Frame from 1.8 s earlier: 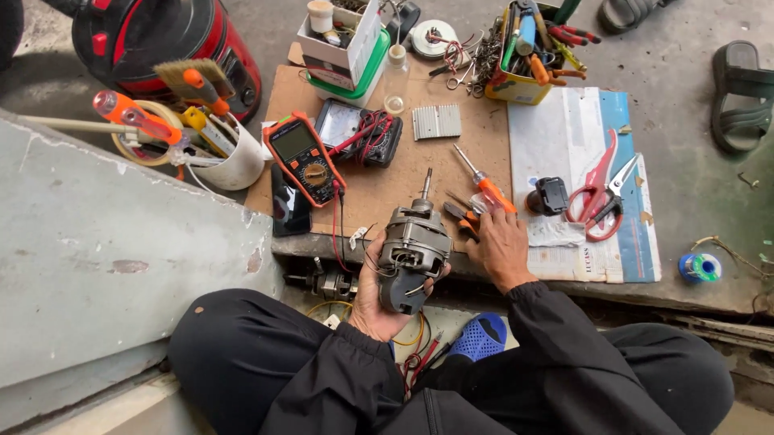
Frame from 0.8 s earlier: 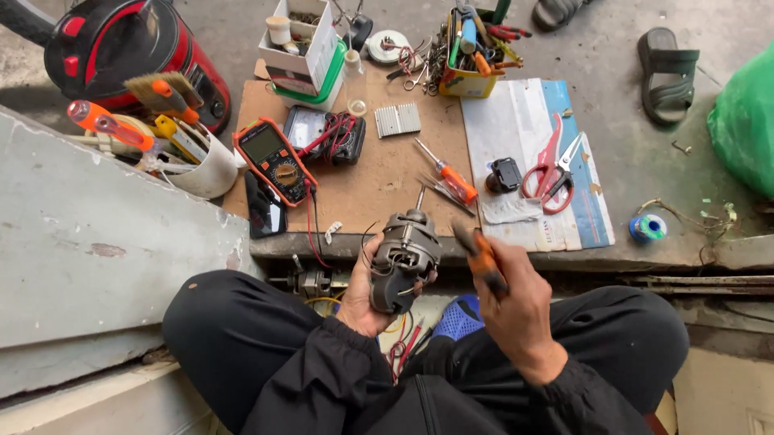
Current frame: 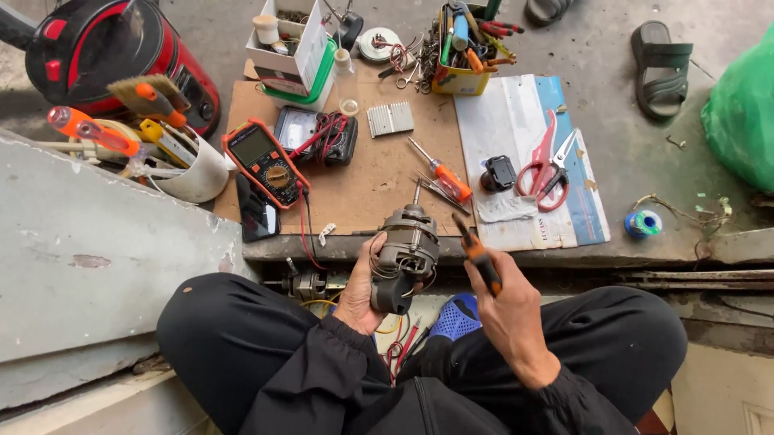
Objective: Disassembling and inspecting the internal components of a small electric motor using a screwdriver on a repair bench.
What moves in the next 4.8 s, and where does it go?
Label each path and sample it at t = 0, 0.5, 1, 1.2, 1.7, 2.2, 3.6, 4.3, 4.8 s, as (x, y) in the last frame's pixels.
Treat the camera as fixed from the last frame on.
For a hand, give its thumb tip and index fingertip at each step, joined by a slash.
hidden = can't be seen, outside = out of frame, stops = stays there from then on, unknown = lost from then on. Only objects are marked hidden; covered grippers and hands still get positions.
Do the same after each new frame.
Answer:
small grey electric motor: (404, 251) (413, 257) (435, 265) (436, 265) (434, 266) (435, 265) (439, 270) (419, 252) (367, 224)
orange and black pliers: (479, 256) (421, 205) stops
left hand: (379, 237)/(403, 231) (397, 256)/(387, 243) (434, 271)/(417, 236) (436, 272)/(420, 238) (431, 273)/(414, 236) (433, 274)/(412, 236) (440, 276)/(421, 239) (398, 232)/(411, 225) (335, 208)/(395, 206)
right hand: (468, 271)/(477, 252) (446, 211)/(432, 216) (442, 252)/(446, 224) (445, 251)/(448, 226) (441, 247)/(446, 220) (444, 244)/(448, 217) (458, 242)/(459, 224) (431, 199)/(427, 191) (405, 238)/(399, 235)

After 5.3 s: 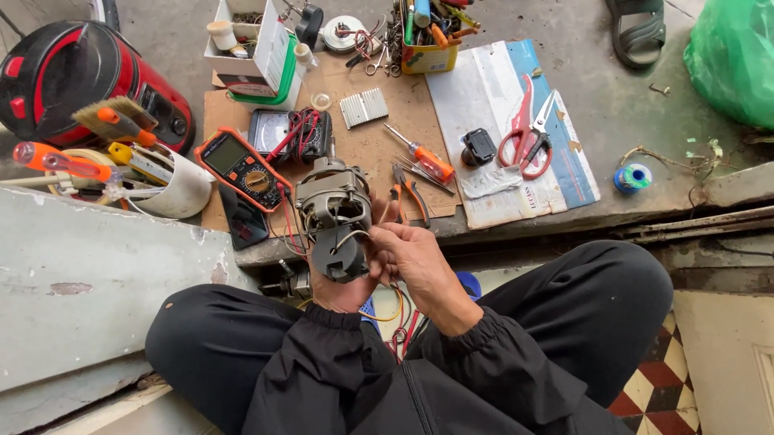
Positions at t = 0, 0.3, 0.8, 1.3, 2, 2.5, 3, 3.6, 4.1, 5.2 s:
small grey electric motor: (335, 217) (327, 217) (322, 220) (317, 191) (382, 107) (432, 106) (429, 111) (432, 113) (434, 113) (437, 127)
orange-handled screwdriver: (424, 156) (424, 156) (424, 156) (424, 156) (494, 191) (515, 177) (506, 178) (508, 181) (506, 180) (485, 191)
left hand: (317, 222)/(373, 197) (311, 219)/(369, 190) (287, 225)/(350, 190) (285, 188)/(309, 184) (342, 92)/(373, 103) (400, 86)/(427, 103) (397, 92)/(424, 109) (404, 83)/(425, 117) (408, 88)/(424, 116) (425, 107)/(428, 132)
right hand: (374, 233)/(365, 237) (374, 227)/(362, 231) (367, 227)/(362, 232) (436, 183)/(445, 173) (529, 205)/(524, 191) (545, 189)/(544, 178) (537, 187)/(533, 176) (535, 185)/(538, 179) (535, 175)/(530, 181) (482, 186)/(491, 213)

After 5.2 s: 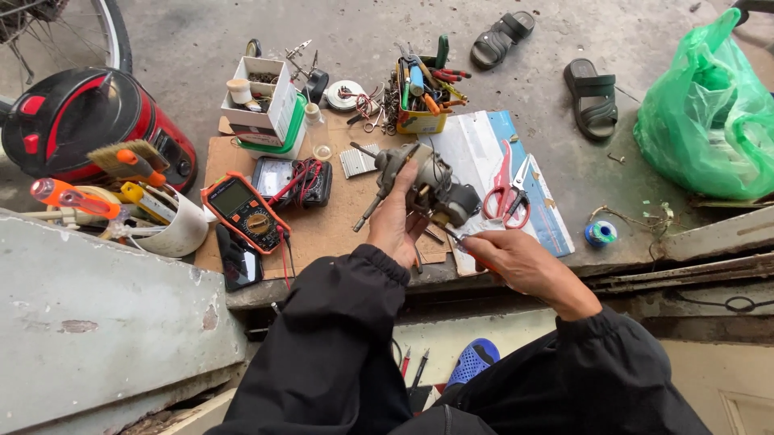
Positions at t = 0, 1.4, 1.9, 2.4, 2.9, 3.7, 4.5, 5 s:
small grey electric motor: (423, 181) (381, 241) (402, 244) (405, 254) (405, 255) (394, 259) (361, 251) (365, 250)
orange-handled screwdriver: (467, 244) (410, 210) (427, 211) (427, 211) (427, 211) (430, 210) (428, 227) (410, 276)
left hand: (414, 164)/(414, 184) (385, 234)/(365, 236) (410, 252)/(379, 234) (414, 248)/(389, 242) (402, 252)/(392, 241) (375, 238)/(383, 246) (348, 233)/(347, 250) (358, 230)/(346, 254)
right hand: (465, 240)/(472, 266) (382, 205)/(397, 207) (406, 230)/(404, 215) (413, 226)/(412, 223) (398, 225)/(409, 230) (442, 216)/(440, 227) (415, 239)/(422, 237) (411, 286)/(415, 277)

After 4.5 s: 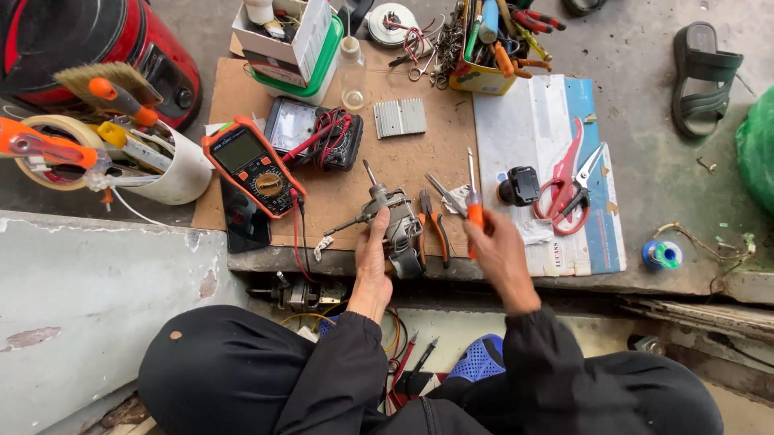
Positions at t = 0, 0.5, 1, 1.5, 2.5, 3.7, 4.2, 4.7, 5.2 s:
orange-handled screwdriver: (474, 208) (448, 263) (439, 264) (440, 267) (441, 270) (430, 237) (425, 236) (423, 235) (494, 216)
right hand: (462, 227)/(469, 222) (452, 283)/(455, 269) (448, 278)/(446, 268) (446, 281)/(445, 270) (442, 284)/(447, 268) (429, 238)/(430, 248) (424, 250)/(435, 247) (421, 247)/(430, 248) (452, 201)/(451, 196)

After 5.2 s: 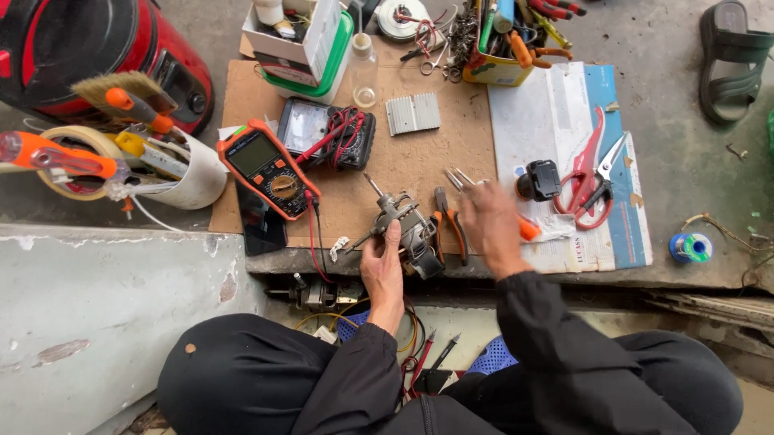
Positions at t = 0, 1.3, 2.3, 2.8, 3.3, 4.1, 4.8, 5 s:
small grey electric motor: (408, 232) (408, 228) (410, 235) (414, 236) (412, 235) (413, 234) (418, 221) (419, 217)
metal motor end cover with pivot rod: hidden (412, 207) (432, 199) (451, 195) (451, 190) (441, 193) stops
orange-handled screwdriver: (508, 215) (513, 198) stops
left hand: (398, 225)/(387, 236) (435, 244)/(386, 215) (429, 257)/(401, 212) (427, 262)/(408, 212) (427, 260)/(407, 211) (422, 257)/(417, 211) (432, 236)/(417, 201) (428, 212)/(421, 212)
right hand: (464, 201)/(463, 195) (415, 193)/(434, 197) (419, 204)/(433, 193) (435, 187)/(451, 181) (433, 186)/(461, 175) (423, 196)/(459, 173) (425, 191)/(459, 172) (424, 189)/(458, 176)

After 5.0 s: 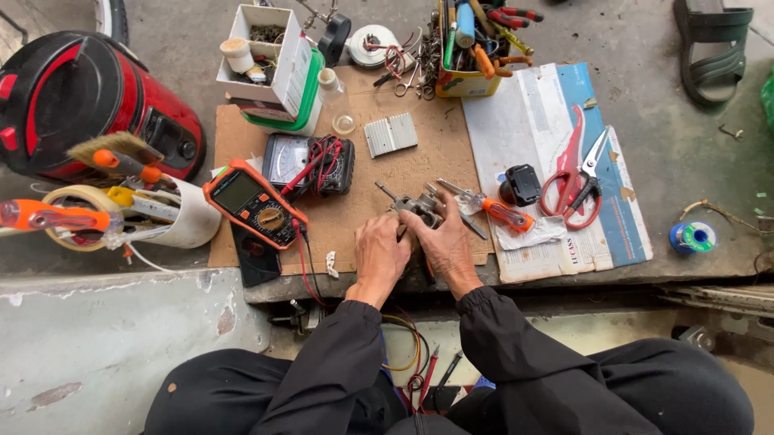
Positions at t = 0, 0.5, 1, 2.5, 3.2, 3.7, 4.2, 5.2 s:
small grey electric motor: (403, 234) (402, 234) (400, 233) (403, 234) (402, 232) (401, 232) (400, 232) (393, 248)
metal motor end cover with pivot rod: (418, 209) (415, 208) (416, 207) (412, 205) (412, 207) (411, 204) (410, 204) (434, 221)
left hand: (411, 229)/(405, 229) (412, 224)/(406, 236) (411, 223)/(405, 233) (410, 225)/(402, 233) (411, 226)/(401, 231) (407, 223)/(406, 232) (409, 221)/(406, 229) (400, 278)/(386, 225)
right hand: (398, 210)/(436, 190) (394, 213)/(431, 193) (391, 211)/(431, 196) (398, 221)/(419, 184) (409, 218)/(421, 213) (385, 213)/(421, 195) (397, 214)/(425, 194) (423, 223)/(445, 216)

